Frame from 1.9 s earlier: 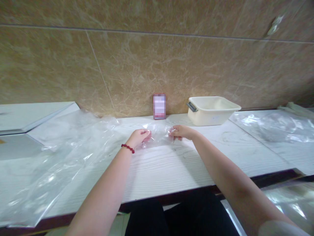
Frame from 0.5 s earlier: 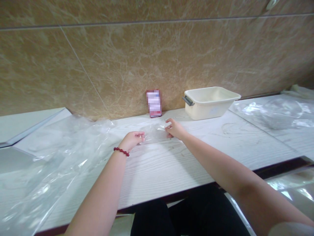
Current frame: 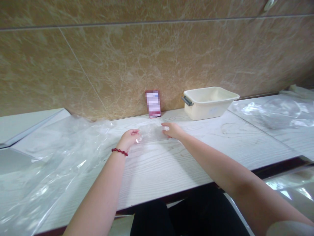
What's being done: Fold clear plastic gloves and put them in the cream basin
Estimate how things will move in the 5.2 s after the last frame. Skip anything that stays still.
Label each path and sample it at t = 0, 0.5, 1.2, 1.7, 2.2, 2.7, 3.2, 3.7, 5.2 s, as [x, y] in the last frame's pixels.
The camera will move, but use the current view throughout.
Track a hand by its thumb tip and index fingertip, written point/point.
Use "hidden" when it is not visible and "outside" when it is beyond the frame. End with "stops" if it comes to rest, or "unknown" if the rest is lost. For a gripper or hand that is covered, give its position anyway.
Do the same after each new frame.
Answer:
left hand: [141, 135]/[140, 131] [140, 129]/[139, 125] [143, 135]/[144, 127] [155, 137]/[155, 130] [145, 132]/[141, 128] [136, 135]/[137, 129] [143, 135]/[144, 131] [134, 135]/[135, 131] [154, 137]/[154, 129]
right hand: [163, 132]/[161, 125] [161, 134]/[161, 123] [162, 130]/[162, 121] [161, 132]/[161, 124] [165, 129]/[162, 118] [160, 131]/[161, 126] [159, 134]/[160, 127] [159, 134]/[160, 127] [156, 133]/[156, 126]

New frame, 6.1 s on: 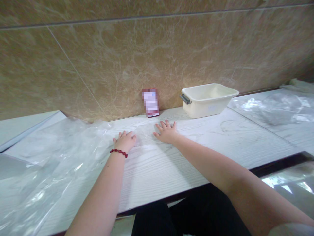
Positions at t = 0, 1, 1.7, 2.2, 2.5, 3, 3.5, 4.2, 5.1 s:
clear plastic glove: [145, 134] [144, 133] [142, 135] [144, 134] [142, 135] [149, 134] [151, 134] hidden [156, 128]
left hand: [135, 135]/[134, 133] [138, 135]/[139, 130] [135, 133]/[137, 130] [141, 132]/[144, 126] [136, 133]/[136, 131] [156, 136]/[154, 127] [151, 136]/[147, 130] unknown
right hand: [154, 133]/[156, 124] [147, 140]/[145, 133] unknown

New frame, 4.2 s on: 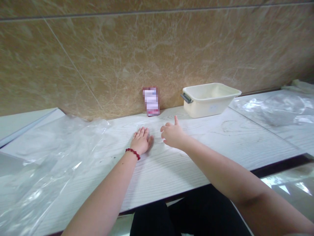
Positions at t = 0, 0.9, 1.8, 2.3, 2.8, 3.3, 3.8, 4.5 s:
clear plastic glove: hidden [156, 128] [149, 133] [154, 131] [151, 133] stops
right hand: [164, 139]/[163, 139] [165, 118]/[162, 115] [160, 128]/[156, 127] [161, 125]/[160, 126] [162, 125]/[163, 125] [159, 126]/[158, 120] [158, 131]/[158, 121] [161, 128]/[160, 120]

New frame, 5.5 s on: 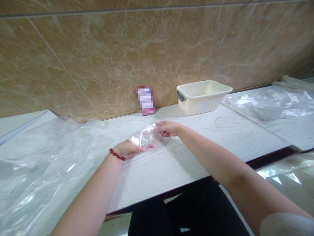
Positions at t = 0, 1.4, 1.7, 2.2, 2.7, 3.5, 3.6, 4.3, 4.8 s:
clear plastic glove: [146, 136] [151, 135] [153, 135] [152, 134] [150, 135] [152, 134] [153, 134] [152, 134] [150, 125]
left hand: [146, 150]/[152, 136] [147, 133]/[147, 126] [154, 139]/[154, 131] [153, 140]/[153, 133] [152, 140]/[151, 130] [148, 141]/[142, 132] [148, 140]/[142, 132] [150, 141]/[142, 131] [147, 131]/[149, 125]
right hand: [154, 132]/[153, 131] [154, 135]/[156, 135] [156, 136]/[158, 137] [153, 124]/[149, 124] [151, 136]/[150, 128] [157, 130]/[157, 127] [158, 128]/[160, 126] [156, 127]/[156, 126] [157, 114]/[156, 116]

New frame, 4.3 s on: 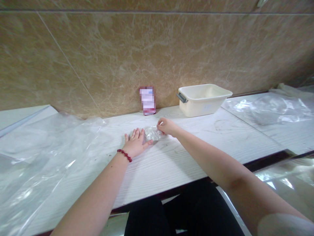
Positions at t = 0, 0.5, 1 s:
clear plastic glove: [153, 134] [152, 124] [152, 134]
left hand: [152, 141]/[144, 130] [150, 130]/[151, 124] [148, 127]/[154, 123]
right hand: [157, 127]/[157, 126] [159, 113]/[158, 116] [155, 126]/[157, 127]

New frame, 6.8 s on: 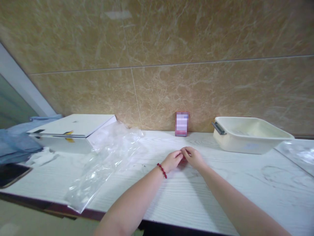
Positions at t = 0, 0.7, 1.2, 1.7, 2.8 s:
clear plastic glove: hidden hidden [121, 145] [136, 147] [169, 167]
left hand: [183, 155]/[187, 156] [141, 151]/[146, 143] [120, 133]/[118, 135] [140, 132]/[139, 133] [154, 156]/[159, 154]
right hand: [183, 150]/[180, 153] [183, 150]/[180, 152] [183, 150]/[180, 152] [183, 150]/[181, 152] [181, 183]/[177, 173]

